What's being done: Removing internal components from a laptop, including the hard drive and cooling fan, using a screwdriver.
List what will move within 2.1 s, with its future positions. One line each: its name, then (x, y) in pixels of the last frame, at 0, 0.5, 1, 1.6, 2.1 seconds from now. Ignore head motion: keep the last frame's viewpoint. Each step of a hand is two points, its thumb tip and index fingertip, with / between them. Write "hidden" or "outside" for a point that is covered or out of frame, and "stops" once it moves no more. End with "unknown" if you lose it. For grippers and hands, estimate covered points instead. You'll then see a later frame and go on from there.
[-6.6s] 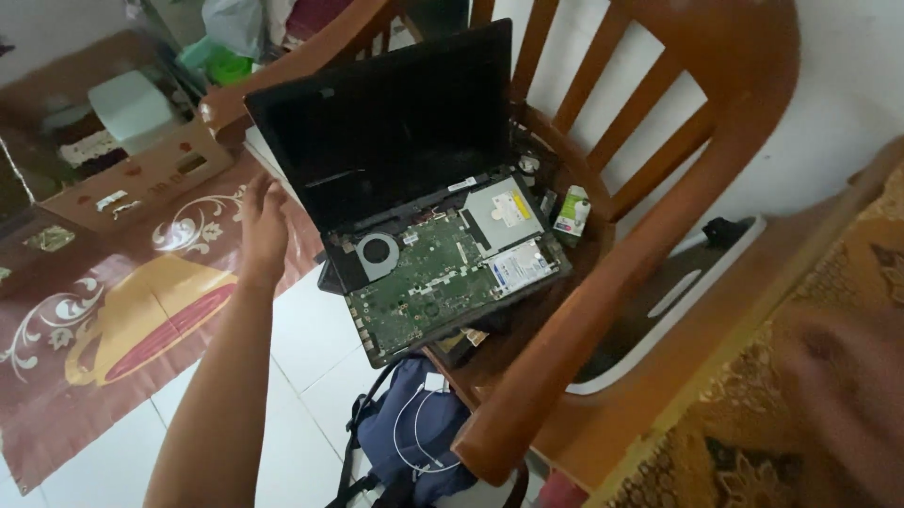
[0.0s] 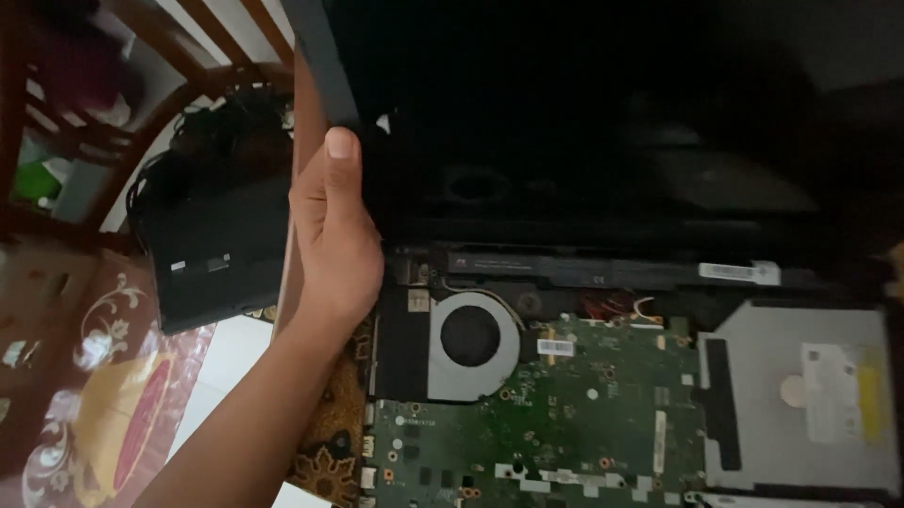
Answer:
open black laptop with exposed motherboard: (636, 289) (585, 264) (556, 239) (551, 231) (563, 231)
left hand: (342, 147)/(354, 216) (348, 148)/(364, 198) (345, 150)/(374, 192) (347, 145)/(375, 177) (355, 142)/(388, 128)

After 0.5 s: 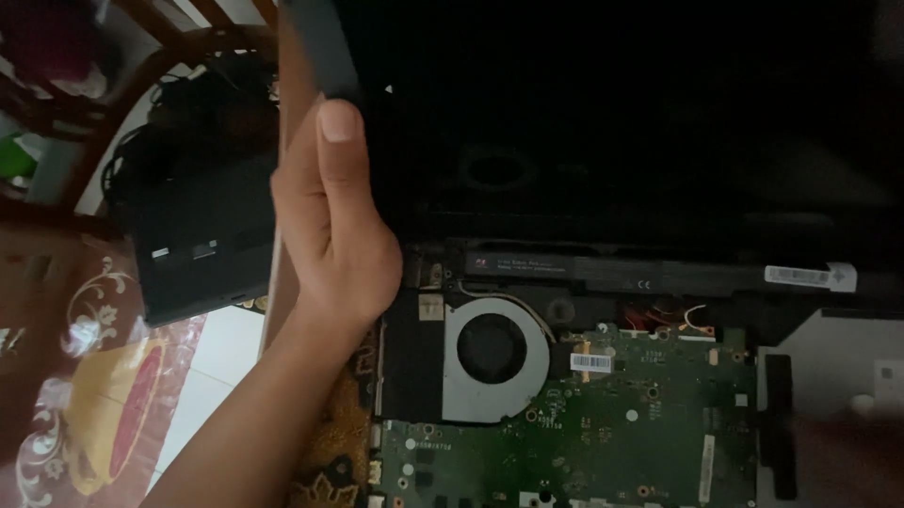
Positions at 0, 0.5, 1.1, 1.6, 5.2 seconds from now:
open black laptop with exposed motherboard: (657, 289) (614, 252) (607, 242) (622, 241) (657, 382)
left hand: (340, 130)/(361, 193) (337, 133)/(374, 185) (339, 126)/(375, 165) (350, 122)/(391, 103) (403, 278)/(420, 291)

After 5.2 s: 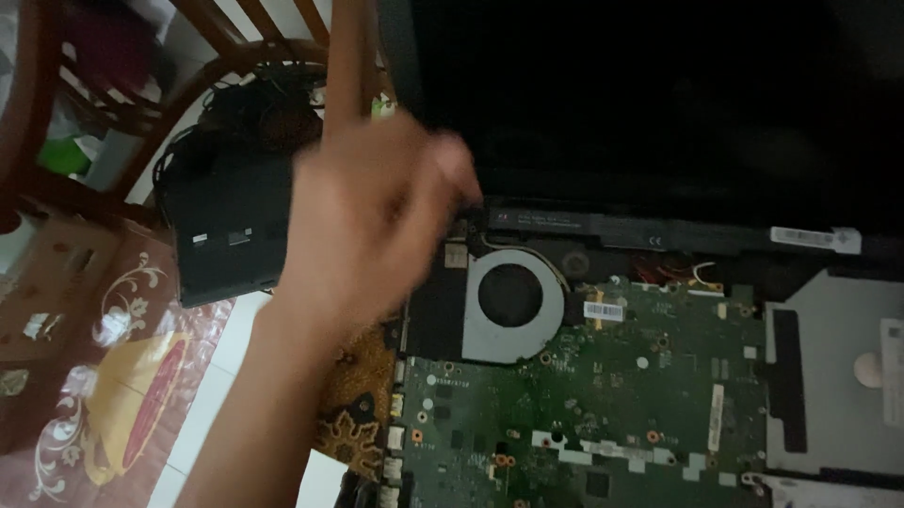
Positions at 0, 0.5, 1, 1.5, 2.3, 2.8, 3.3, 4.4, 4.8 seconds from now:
open black laptop with exposed motherboard: (664, 261) (665, 265) (706, 271) (676, 270) (675, 274) (683, 249) stops
left hand: (451, 161)/(457, 202) (506, 341)/(523, 289) (507, 373)/(508, 319) (525, 362)/(534, 280) (523, 383)/(512, 304) (826, 341)/(846, 361) (737, 337)/(805, 384) (765, 418)/(849, 412) (761, 425)/(853, 406)

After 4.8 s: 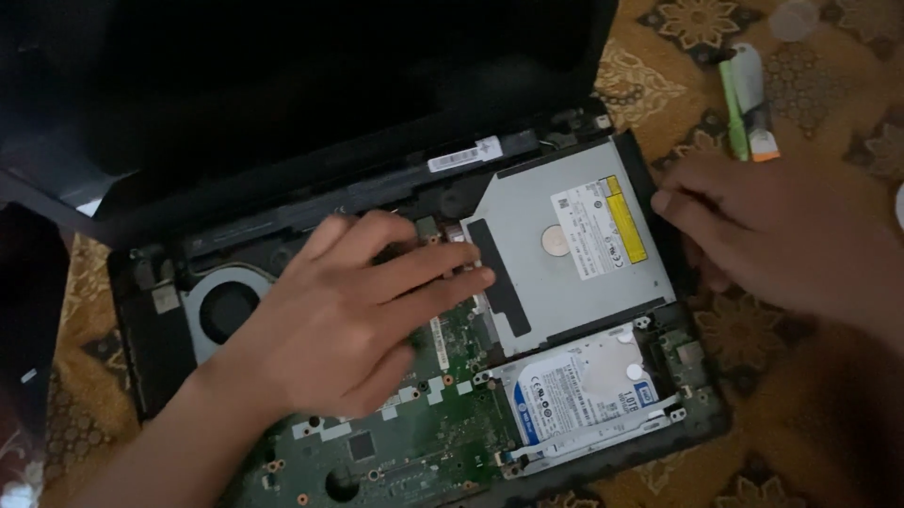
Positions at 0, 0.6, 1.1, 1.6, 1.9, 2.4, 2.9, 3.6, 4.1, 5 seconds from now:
silver optical drive with yellow label: (568, 244) (599, 232) (597, 231) (590, 230) (604, 225) (610, 224) (619, 219) stops
left hand: (417, 323)/(481, 275) (402, 311)/(458, 269) (376, 251)/(406, 252) (318, 217)/(354, 216) (302, 205)/(338, 205) (286, 207)/(324, 196) (378, 344)/(404, 364) (492, 466)/(488, 464) (502, 471)/(495, 467) (501, 471)/(503, 469)
right hand: (667, 202)/(675, 238) (694, 184)/(687, 192) (608, 222)/(680, 122) (524, 319)/(599, 150) (545, 309)/(614, 145) (552, 292)/(622, 141) (615, 367)/(596, 313) (595, 393)/(575, 360) (602, 375)/(568, 340) (592, 370)/(567, 339)

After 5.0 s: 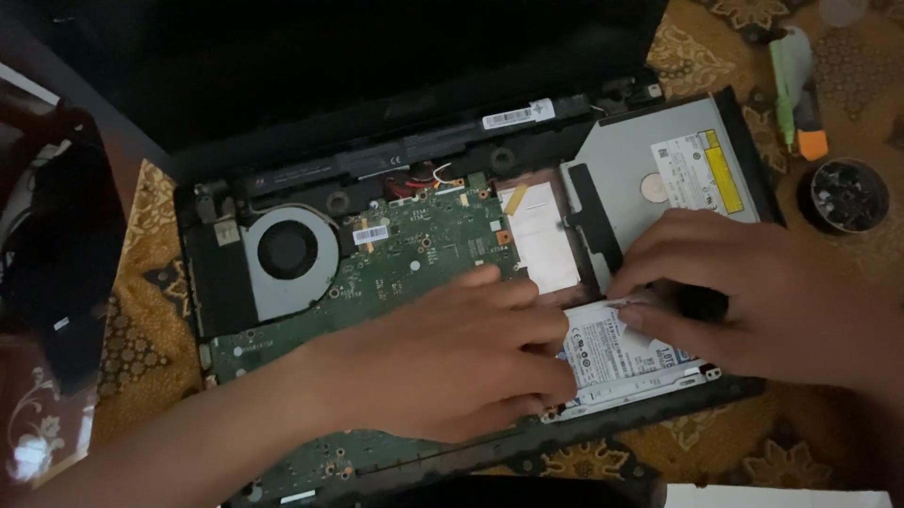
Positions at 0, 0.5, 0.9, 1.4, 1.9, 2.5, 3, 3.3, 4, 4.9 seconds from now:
left hand: (545, 406)/(546, 406) (548, 408)/(557, 406) (531, 412)/(563, 406) (537, 424)/(556, 397) (526, 412)/(541, 401) (507, 413)/(515, 381) (503, 409)/(528, 371) (504, 412)/(528, 367) (503, 407)/(511, 380) (478, 290)/(477, 299)
right hand: (633, 325)/(607, 297) (631, 325)/(604, 293) (629, 324)/(604, 292) (628, 322)/(600, 287) (633, 325)/(605, 292) (550, 423)/(535, 412) (556, 423)/(537, 398) (559, 423)/(541, 397) (565, 435)/(557, 418) (578, 435)/(537, 382)

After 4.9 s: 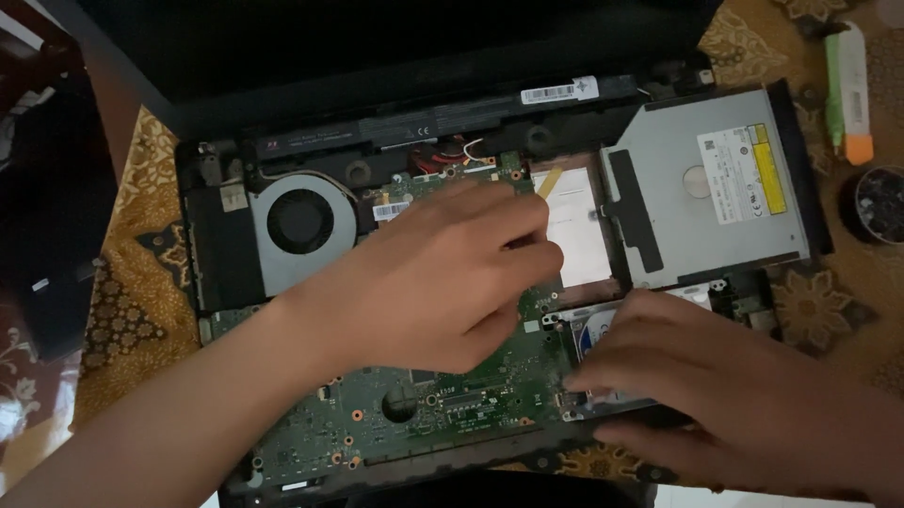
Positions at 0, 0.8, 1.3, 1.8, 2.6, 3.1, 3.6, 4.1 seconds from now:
silver optical drive with yellow label: (708, 185) (706, 179) (712, 172) (833, 76) outside outside stops
green screwdriver: (835, 96) (835, 96) (835, 96) (835, 96) (835, 96) (835, 96) (886, 39) (664, 211)
left hand: (511, 279)/(510, 288) (531, 275)/(541, 280) (532, 280)/(525, 262) (524, 281)/(518, 259) (527, 278)/(515, 267) (467, 204)/(477, 200) (453, 194)/(522, 199) (457, 214)/(478, 212)
right hand: (606, 437)/(563, 379) (626, 239)/(763, 72) (609, 243)/(760, 62) (708, 201)/outside (733, 29)/outside (807, 77)/(858, 22) (885, 25)/outside (684, 235)/(748, 89)

